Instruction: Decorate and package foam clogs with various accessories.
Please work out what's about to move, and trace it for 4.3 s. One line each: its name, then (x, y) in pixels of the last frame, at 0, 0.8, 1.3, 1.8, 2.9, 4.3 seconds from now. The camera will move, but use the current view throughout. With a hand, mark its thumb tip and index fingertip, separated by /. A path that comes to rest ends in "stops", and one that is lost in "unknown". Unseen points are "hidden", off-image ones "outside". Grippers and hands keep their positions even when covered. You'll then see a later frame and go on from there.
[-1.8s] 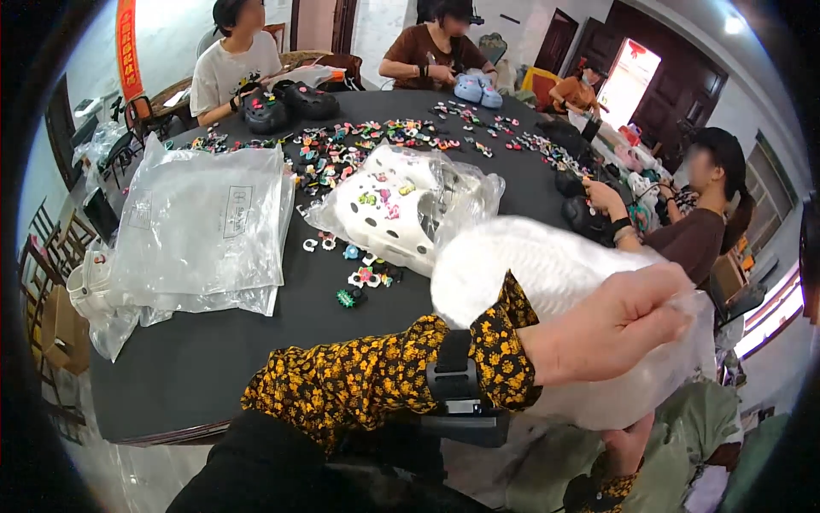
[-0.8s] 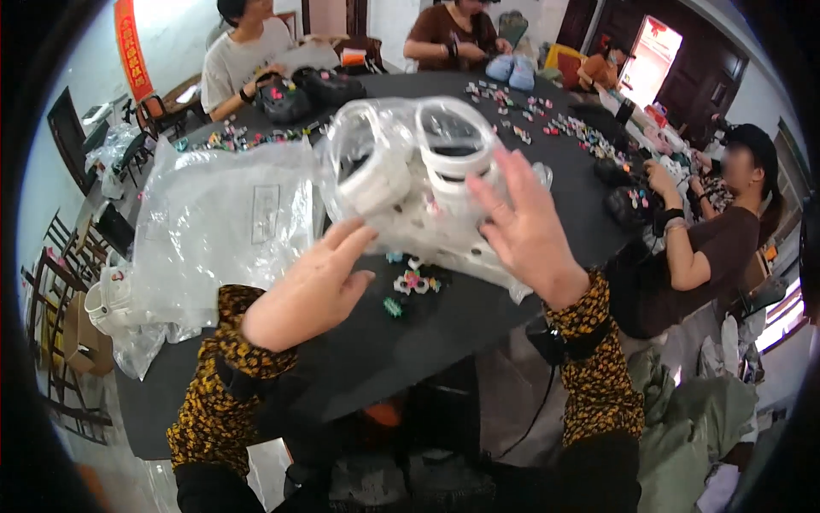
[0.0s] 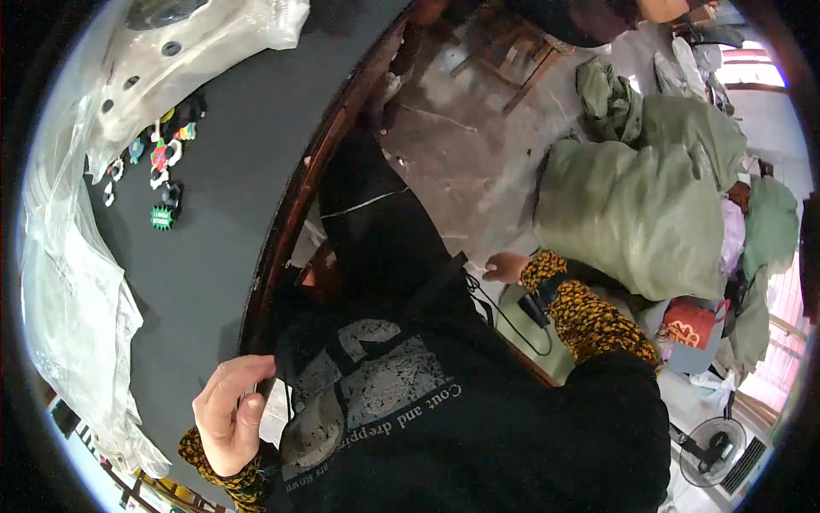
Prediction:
left hand: (259, 391)/(262, 370) (354, 332)/(358, 321) (399, 331)/(395, 323) (408, 327)/(405, 319) (387, 300)/(377, 300) (427, 310)/(421, 304)
right hand: (481, 284)/(493, 276) (480, 302)/(476, 299) (558, 353)/(543, 346) (475, 311)/(456, 293) (456, 288)/(443, 253) (482, 311)/(484, 297)

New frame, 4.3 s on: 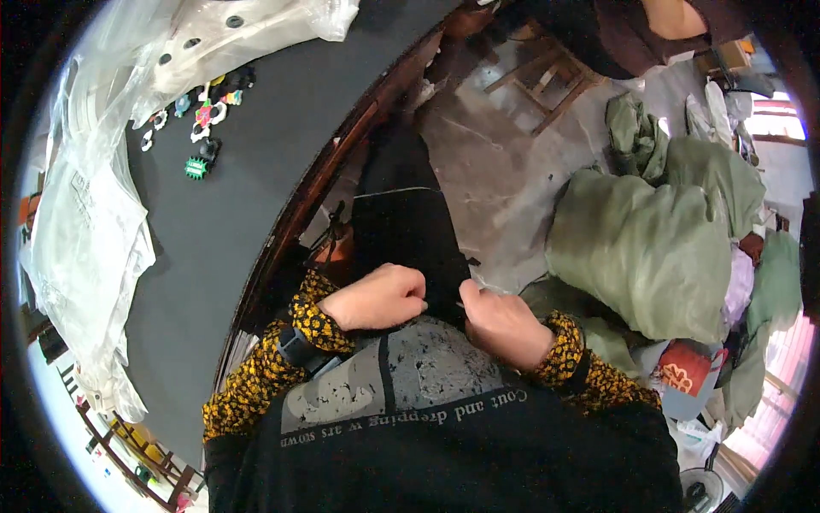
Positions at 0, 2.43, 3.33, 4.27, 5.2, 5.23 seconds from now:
right hand: (473, 314)/(476, 301) (343, 192)/(309, 178) (312, 274)/(316, 259) (301, 329)/(275, 330) (318, 339)/(300, 328) (321, 337)/(304, 326)

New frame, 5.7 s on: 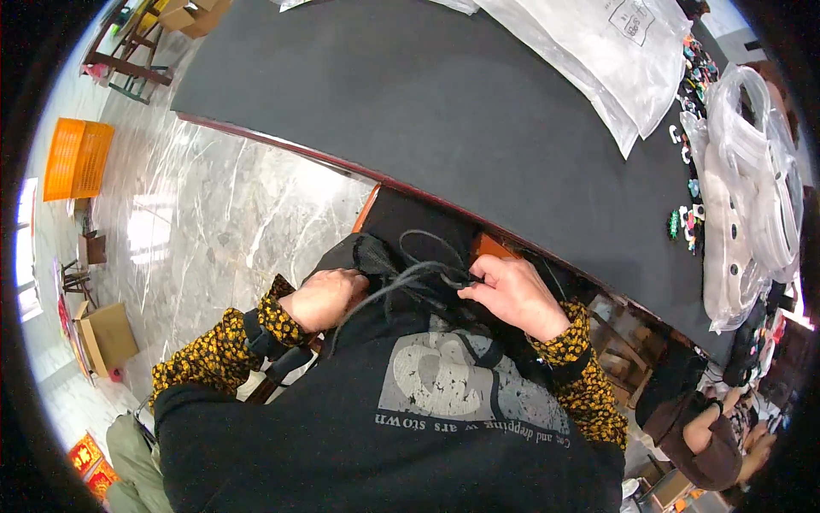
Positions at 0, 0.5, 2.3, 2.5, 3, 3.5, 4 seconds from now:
left hand: (359, 303)/(359, 291) (383, 294)/(410, 273) (421, 268)/(407, 258) (421, 265)/(408, 255) (420, 269)/(412, 261) (408, 300)/(400, 275) (390, 301)/(399, 278)
right hand: (464, 290)/(480, 277) (444, 286)/(447, 270) (448, 298)/(443, 268) (433, 308)/(431, 273) (428, 295)/(428, 279) (444, 307)/(449, 289) (459, 307)/(459, 290)

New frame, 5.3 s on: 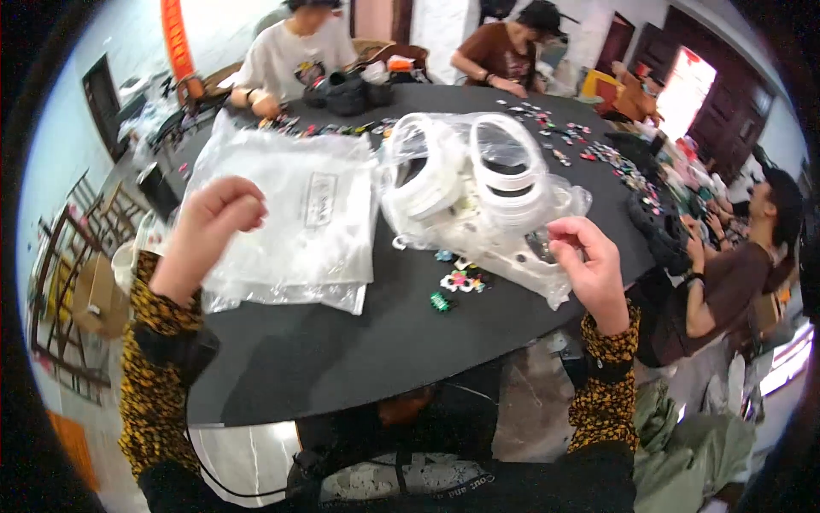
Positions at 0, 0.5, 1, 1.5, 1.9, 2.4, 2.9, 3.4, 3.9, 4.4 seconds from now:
white foam clog with cactus charms: (506, 169) (506, 169) (510, 153) (483, 151) (504, 154) (496, 152) (487, 174) (504, 193) (488, 219) (475, 221)
white foam clog with green and blue charms: (420, 173) (422, 167) (428, 163) (412, 174) (430, 189) (442, 216) (461, 255) (480, 284) (467, 310) (451, 305)
clear plastic shoe bag: (464, 173) (459, 170) (467, 166) (458, 176) (477, 194) (484, 195) (488, 219) (507, 232) (346, 180) (275, 215)
left hand: (247, 201)/(254, 204) (406, 202)/(408, 157) (419, 205)/(416, 197) (434, 255)/(438, 235) (361, 229)/(370, 225) (356, 221)/(357, 212) (366, 203)/(366, 202) (395, 179)/(413, 195) (262, 131)/(267, 139) (185, 157)/(171, 142)
right hand: (555, 243)/(551, 229) (506, 218)/(504, 199) (479, 182)/(470, 171) (454, 236)/(446, 213) (480, 229)/(493, 210) (516, 213)/(505, 190) (542, 238)/(524, 214) (572, 277)/(560, 256) (563, 291)/(549, 280) (546, 286)/(528, 262)

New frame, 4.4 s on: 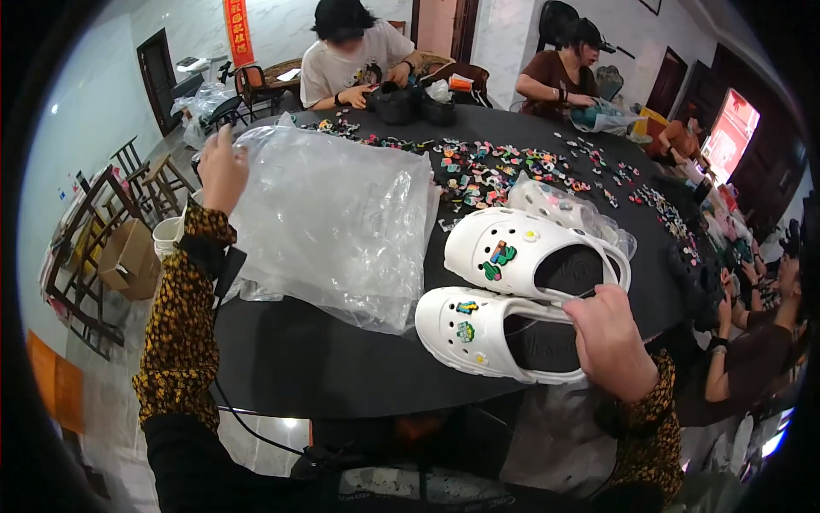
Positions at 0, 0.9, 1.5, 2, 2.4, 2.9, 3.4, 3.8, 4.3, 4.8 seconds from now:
white foam clog with cactus charms: (528, 255) (535, 266) (512, 301) (530, 250) (540, 216) (492, 286) (492, 286) (465, 313) (436, 320) (430, 328)
white foam clog with green and blue charms: (493, 333) (493, 332) (474, 362) (505, 276) (498, 257) (394, 280) (416, 268) stops
clear plastic shoe bag: (327, 218) (332, 197) stops
bagged pair of white clogs with pink charms: (570, 215) (570, 215) (570, 215) (570, 215) (591, 222) (574, 226) stops
small pink shoe charm: hidden hidden hidden hidden hidden hidden hidden hidden (521, 312) (506, 305)
left hand: (241, 146)/(229, 129) (378, 303)/(390, 269) (365, 316)/(380, 288) (411, 353)/(433, 322) (416, 330)/(423, 276) (362, 253)/(358, 227) (416, 337)/(422, 306) (433, 346)/(429, 322) (361, 322)/(385, 310) (349, 320)/(376, 307)
right hand: (584, 326)/(572, 302) (548, 313)/(553, 301) (527, 356)/(540, 345) (549, 279)/(556, 266) (545, 266)/(557, 259) (445, 376)/(443, 345) (531, 326)/(530, 311) (481, 366)/(476, 341) (516, 333)/(513, 327) (494, 336)/(497, 321)

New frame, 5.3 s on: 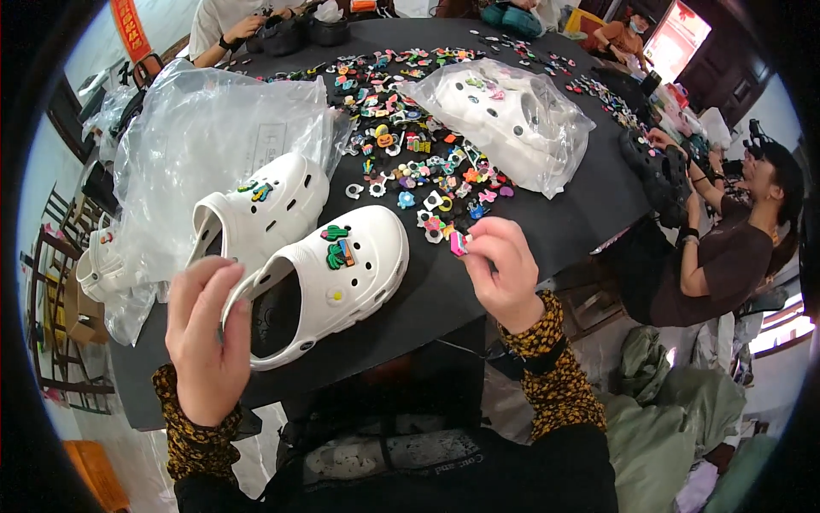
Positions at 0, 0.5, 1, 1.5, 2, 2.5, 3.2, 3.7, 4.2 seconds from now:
white foam clog with cactus charms: (327, 280) (327, 280) (321, 279) (318, 280) (318, 280) (315, 279) stops
small pink shoe charm: (457, 242) (428, 252) (374, 272) (365, 279) (363, 281) (365, 283) (364, 277) (362, 279) (359, 285)
left hand: (235, 302)/(235, 269) (305, 302)/(297, 284) (317, 318)/(322, 293) (318, 318)/(324, 294) (317, 323)/(327, 297) (319, 321)/(324, 304) (320, 317)/(324, 298) (321, 318)/(320, 309) (323, 327)/(321, 319)
right hand: (461, 250)/(468, 240) (437, 264)/(442, 255) (386, 289)/(387, 277) (374, 297)/(374, 286) (370, 301)/(370, 286) (374, 305)/(371, 291) (377, 296)/(378, 280) (379, 308)/(369, 284) (375, 325)/(363, 292)

